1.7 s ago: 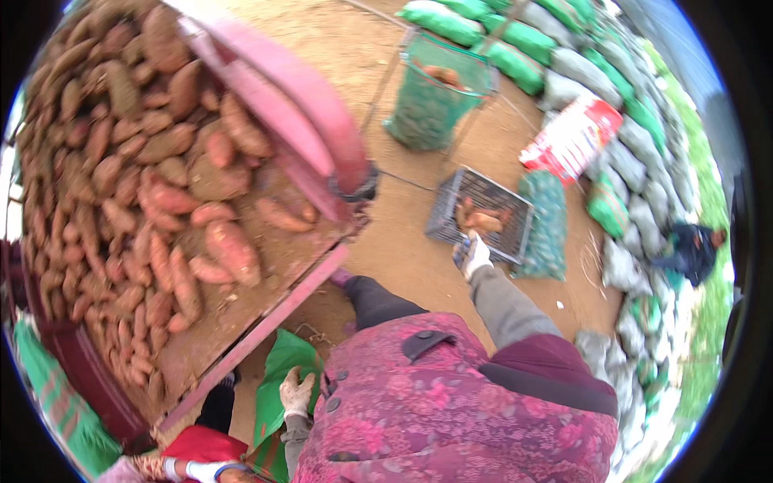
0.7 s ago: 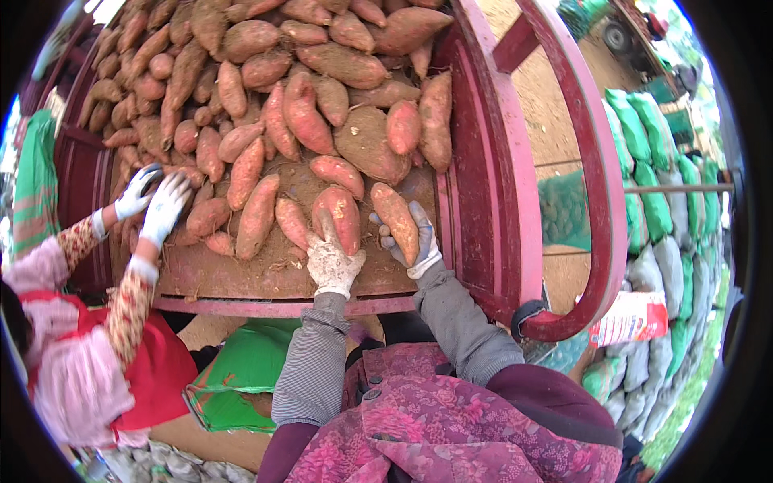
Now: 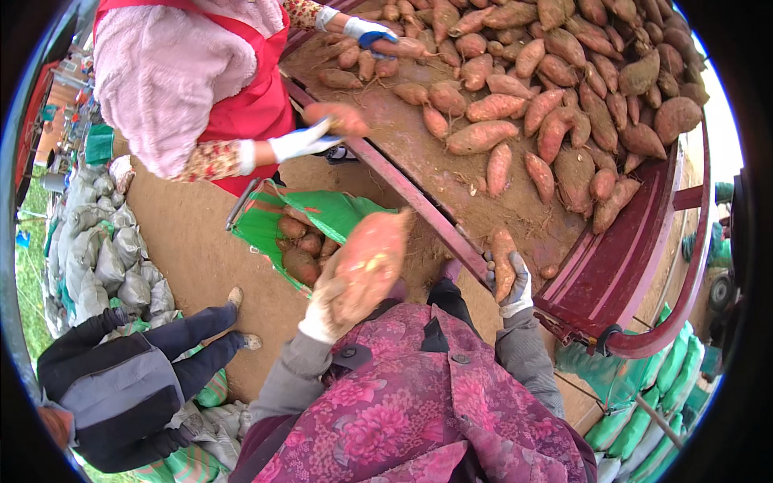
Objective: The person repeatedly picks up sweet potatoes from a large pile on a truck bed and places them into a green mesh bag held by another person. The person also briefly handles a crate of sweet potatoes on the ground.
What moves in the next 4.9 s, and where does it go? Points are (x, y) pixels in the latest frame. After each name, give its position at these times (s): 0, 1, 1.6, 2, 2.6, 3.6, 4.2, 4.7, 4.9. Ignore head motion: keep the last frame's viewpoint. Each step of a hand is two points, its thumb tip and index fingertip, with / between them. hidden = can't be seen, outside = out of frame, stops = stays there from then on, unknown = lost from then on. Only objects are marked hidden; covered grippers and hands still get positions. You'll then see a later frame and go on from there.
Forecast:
bunch of reddish sweet potatoes: hidden (490, 166) (498, 188) (447, 198) (298, 246) hidden hidden hidden hidden
bunch of large sweet potatoes: (550, 123) (550, 123) (550, 123) (550, 123) (550, 123) (541, 132) (529, 169) (347, 228) (303, 238)
left hand: (346, 282)/(357, 247) (477, 165)/(474, 132) (500, 166)/(497, 155) (402, 192)/(410, 174) (263, 257)/(276, 254) (527, 118)/(522, 125) (513, 144)/(525, 153) (304, 241)/(345, 220) (274, 248)/(287, 237)
right hand: (516, 253)/(500, 245) (515, 204)/(530, 187) (523, 196)/(518, 179) (498, 198)/(490, 175) (381, 210)/(386, 193) (547, 135)/(562, 126) (540, 169)/(539, 159) (362, 247)/(347, 215) (302, 243)/(304, 214)

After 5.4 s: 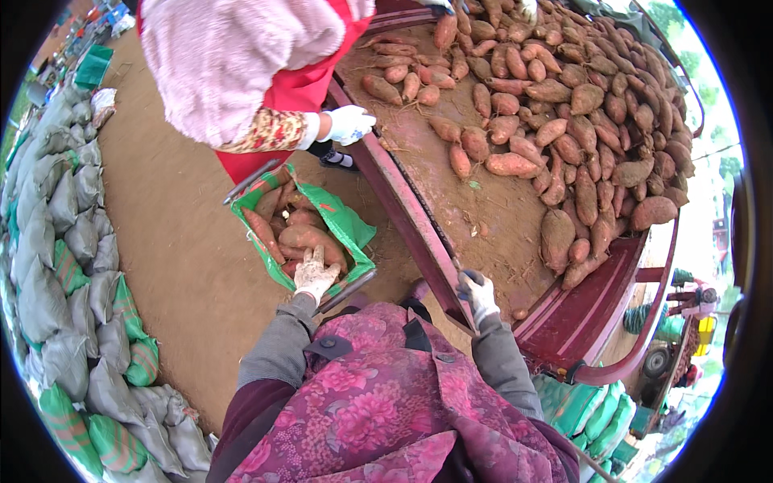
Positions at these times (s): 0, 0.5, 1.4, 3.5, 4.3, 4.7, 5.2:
left hand: (333, 266)/(313, 245) (360, 282)/(351, 249) (486, 298)/(502, 266) (624, 352)/(622, 343) (618, 353)/(620, 332) (612, 352)/(619, 327) (614, 358)/(622, 326)
right hand: (459, 274)/(458, 272) (551, 341)/(572, 322) (600, 348)/(617, 347) (578, 414)/(582, 408) (619, 313)/(627, 305) stops

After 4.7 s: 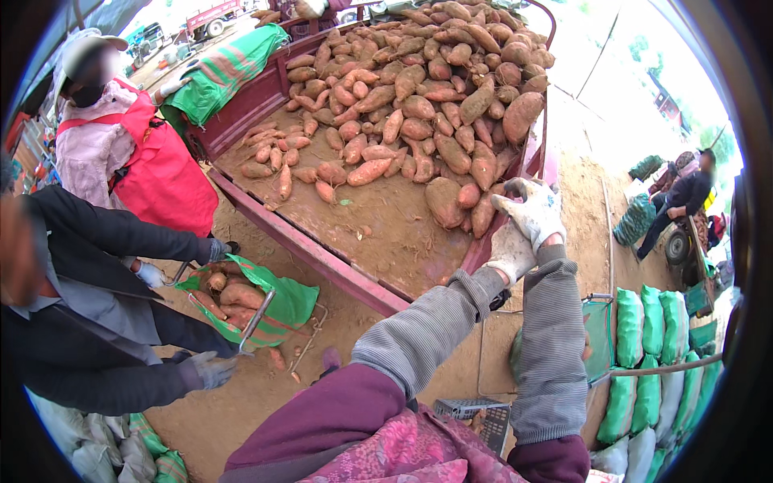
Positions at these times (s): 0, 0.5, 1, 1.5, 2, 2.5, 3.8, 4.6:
left hand: (540, 244)/(530, 219) (541, 246)/(527, 214) (541, 264)/(540, 238) (546, 271)/(547, 242) (450, 224)/(441, 204) (461, 139)/(446, 116) (486, 145)/(487, 131) (411, 163)/(404, 156)
right hand: (494, 203)/(509, 193) (491, 198)/(507, 189) (498, 201)/(511, 191) (500, 209)/(512, 193) (472, 187)/(479, 178) (458, 205)/(457, 201) (451, 186)/(450, 185) (457, 186)/(457, 178)

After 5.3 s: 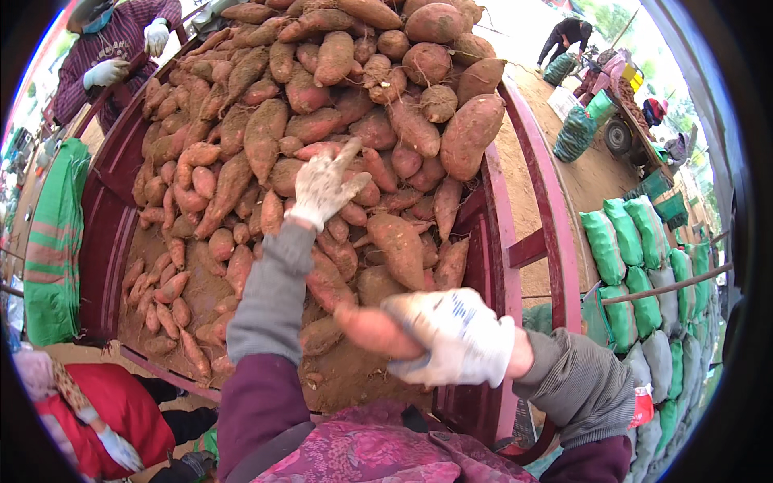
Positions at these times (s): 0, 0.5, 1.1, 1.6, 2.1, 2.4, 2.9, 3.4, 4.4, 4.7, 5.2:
long tapered red sweet potato: (377, 332) (383, 346) (458, 246) (444, 298) (442, 273) (431, 275) (502, 358) (638, 407) hidden hidden hidden
small red sweet potato: hidden (392, 175) (425, 223) (423, 239) (422, 212) (411, 218) (435, 364) hidden hidden hidden hidden
plump pink sweet potato: hidden hidden (342, 210) (342, 210) (344, 226) (303, 258) outside (684, 417) hidden hidden hidden
left hand: (366, 180)/(359, 145) (407, 194)/(406, 188) (423, 227)/(421, 222) (360, 229)/(360, 205) (359, 238)/(354, 214) (328, 283)/(297, 243) (415, 377)/(272, 365) (611, 417)/(661, 389) (593, 447)/(628, 405) outside/(524, 462) (418, 376)/(416, 349)
right hand: (403, 363)/(396, 310) (416, 361)/(406, 319) (438, 280)/(439, 218) (433, 342)/(419, 282) (431, 309)/(429, 254) (429, 307)/(414, 253) (527, 382)/(463, 300) (664, 391)/(660, 364) (615, 339)/(613, 337) (646, 253)/(623, 232) (464, 351)/(456, 319)

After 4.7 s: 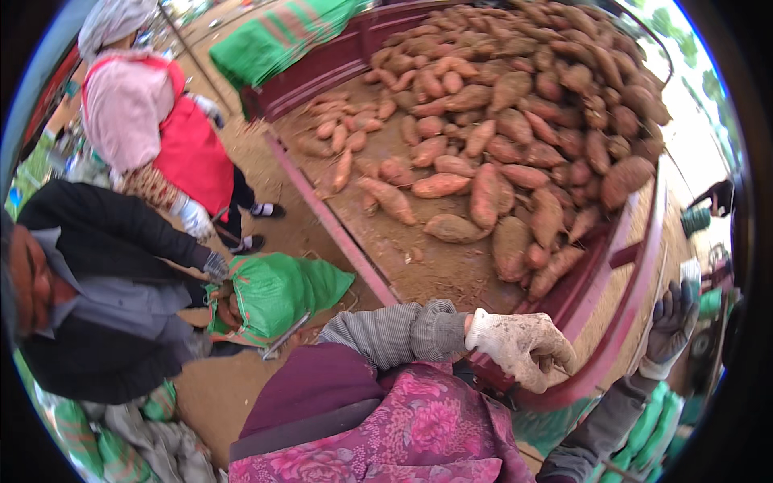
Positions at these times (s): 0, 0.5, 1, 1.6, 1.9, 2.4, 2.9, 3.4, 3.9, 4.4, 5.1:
pointed red sweet potato: (522, 175) (522, 175) (522, 175) (499, 150) (471, 144) (632, 257) (579, 295) (601, 289) (587, 271) (604, 211) (560, 374)
thick muddy sweet potato: (518, 115) (518, 115) (518, 115) (489, 135) (475, 146) (392, 135) stops
pale orange sweet potato: hidden hidden hidden hidden hidden hidden (464, 136) (475, 149) (456, 152) (511, 157) (643, 344)
short tapered pink sweet potato: hidden hidden (523, 178) (523, 178) (523, 178) (523, 178) (523, 178) (523, 178) (523, 178) (530, 175) (587, 334)
left hand: (535, 392)/(564, 373) (527, 262)/(533, 250) (532, 155)/(537, 134) (501, 131)/(501, 118) (486, 137)/(473, 134) (601, 220)/(601, 165) (479, 149)/(456, 128) (472, 165)/(462, 138) (457, 156)/(452, 146) (490, 156)/(520, 138) (639, 366)/(651, 328)
right hand: (689, 311)/(681, 285) (560, 273)/(564, 255) (565, 275)/(569, 262) (574, 266)/(581, 259) (568, 241)/(576, 227) (593, 197)/(604, 174) (579, 239)/(589, 208) (581, 223)/(589, 208) (584, 213)/(590, 200) (635, 214)/(618, 173) (607, 427)/(622, 388)

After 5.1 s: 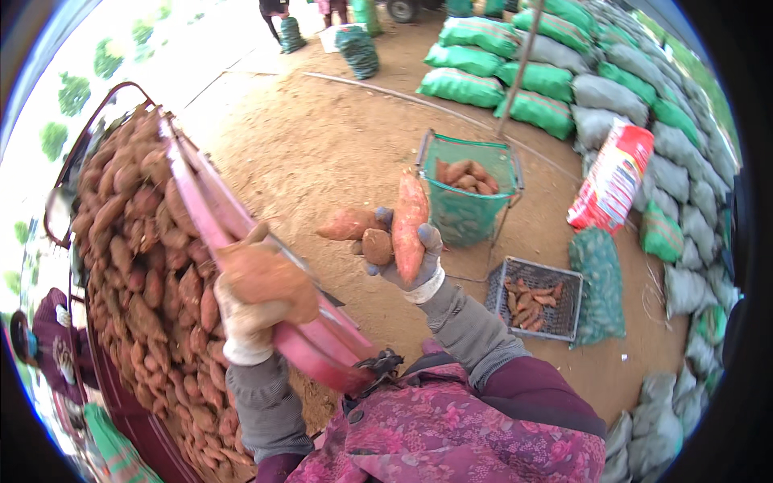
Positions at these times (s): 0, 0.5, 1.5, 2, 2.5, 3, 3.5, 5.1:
pale orange sweet potato: (268, 280) (227, 300) hidden hidden hidden hidden hidden hidden
oblong brownish sweet potato: (117, 261) (117, 261) (117, 261) (133, 270) hidden hidden hidden hidden
narrow pink sweet potato: hidden hidden hidden hidden hidden (142, 261) (173, 290) (172, 332)
left hand: (278, 305)/(266, 239) (208, 330)/(222, 264) (153, 314)/(147, 318) (153, 273)/(139, 276) (167, 299)/(158, 298) (159, 265)/(154, 270) (190, 311)/(193, 307) (134, 288)/(114, 287)
right hand: (429, 226)/(378, 213) (464, 151)/(449, 158) (242, 342)/(230, 332) (239, 343)/(227, 333) (240, 347)/(229, 337) (231, 341)/(224, 333) (191, 320)/(172, 281) (177, 339)/(171, 323)

